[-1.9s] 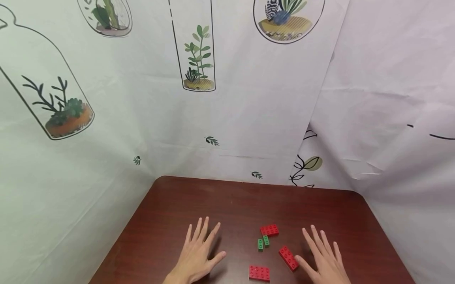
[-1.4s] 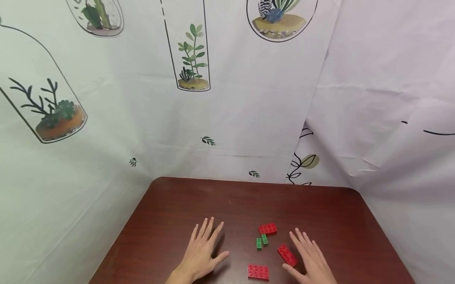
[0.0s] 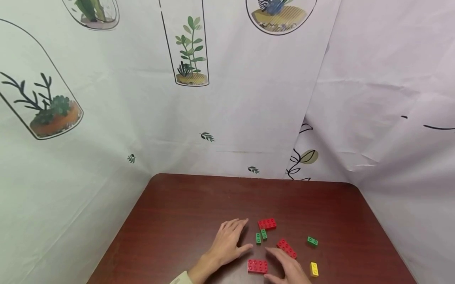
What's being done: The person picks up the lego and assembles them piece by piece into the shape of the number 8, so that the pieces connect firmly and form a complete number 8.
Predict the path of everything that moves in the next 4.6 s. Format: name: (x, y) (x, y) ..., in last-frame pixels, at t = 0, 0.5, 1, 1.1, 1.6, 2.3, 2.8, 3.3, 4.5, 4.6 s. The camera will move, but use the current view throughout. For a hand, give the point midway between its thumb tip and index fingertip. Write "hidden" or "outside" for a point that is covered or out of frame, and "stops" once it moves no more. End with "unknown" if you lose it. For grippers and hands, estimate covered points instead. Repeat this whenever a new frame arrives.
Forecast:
small green lego brick: (258, 238) (258, 238) (258, 238) (258, 238) (258, 237) (252, 236) (248, 241) (247, 252) (250, 262) (250, 262)
left hand: (247, 236) (254, 238) (257, 241) (257, 241) (257, 242) (252, 240) (247, 244) (246, 256) (249, 266) (249, 266)

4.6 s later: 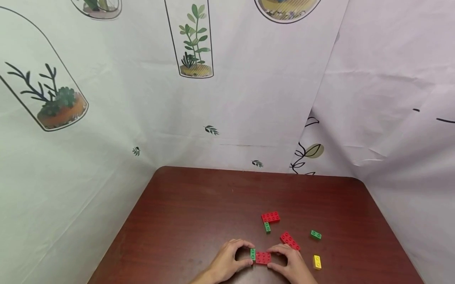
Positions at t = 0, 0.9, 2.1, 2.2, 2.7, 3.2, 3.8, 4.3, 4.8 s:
right hand: (263, 263) (262, 263) (262, 261) (263, 259) (280, 242) (300, 235) (318, 233) (320, 236) (319, 237)

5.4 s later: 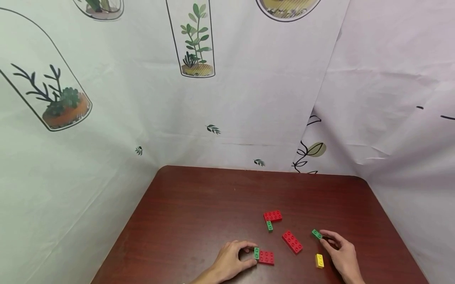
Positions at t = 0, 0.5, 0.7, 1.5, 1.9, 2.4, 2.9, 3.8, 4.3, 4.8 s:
small green lego brick: (317, 234) (314, 236) (313, 236) (314, 236) (314, 236) (314, 235) (314, 235) (311, 238) (306, 245) (305, 242)
right hand: (320, 240) (318, 241) (318, 240) (313, 238) (312, 239) (313, 239) (313, 239) (310, 241) (307, 239) (302, 243)

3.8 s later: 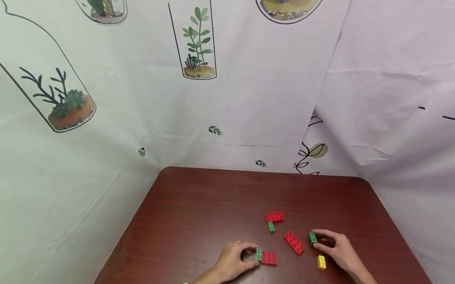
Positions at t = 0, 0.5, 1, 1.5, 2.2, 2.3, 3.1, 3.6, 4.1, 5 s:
small green lego brick: (313, 238) (308, 245) (306, 242) (307, 244) (307, 240) (307, 240) (307, 239) (306, 238) (306, 237) (298, 240)
right hand: (312, 242) (309, 240) (304, 244) (304, 245) (308, 245) (308, 245) (309, 246) (309, 246) (303, 241) (294, 243)

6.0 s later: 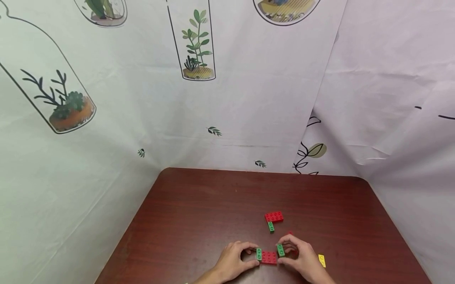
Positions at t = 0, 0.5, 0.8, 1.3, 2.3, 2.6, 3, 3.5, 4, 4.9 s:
right hand: (276, 256) (271, 260) (269, 261) (269, 262) (271, 264) (271, 265) (271, 264) stops

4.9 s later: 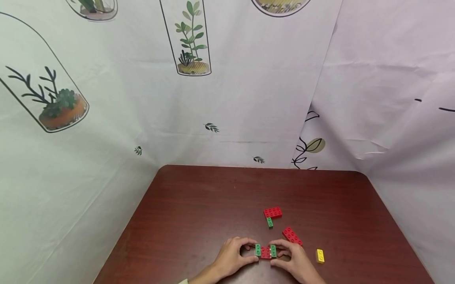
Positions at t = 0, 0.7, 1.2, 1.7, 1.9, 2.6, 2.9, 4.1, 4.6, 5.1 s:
right hand: (268, 258) (272, 247) (284, 238) (290, 235) (291, 236) (291, 240) (292, 243) (289, 247) (288, 245) (286, 243)

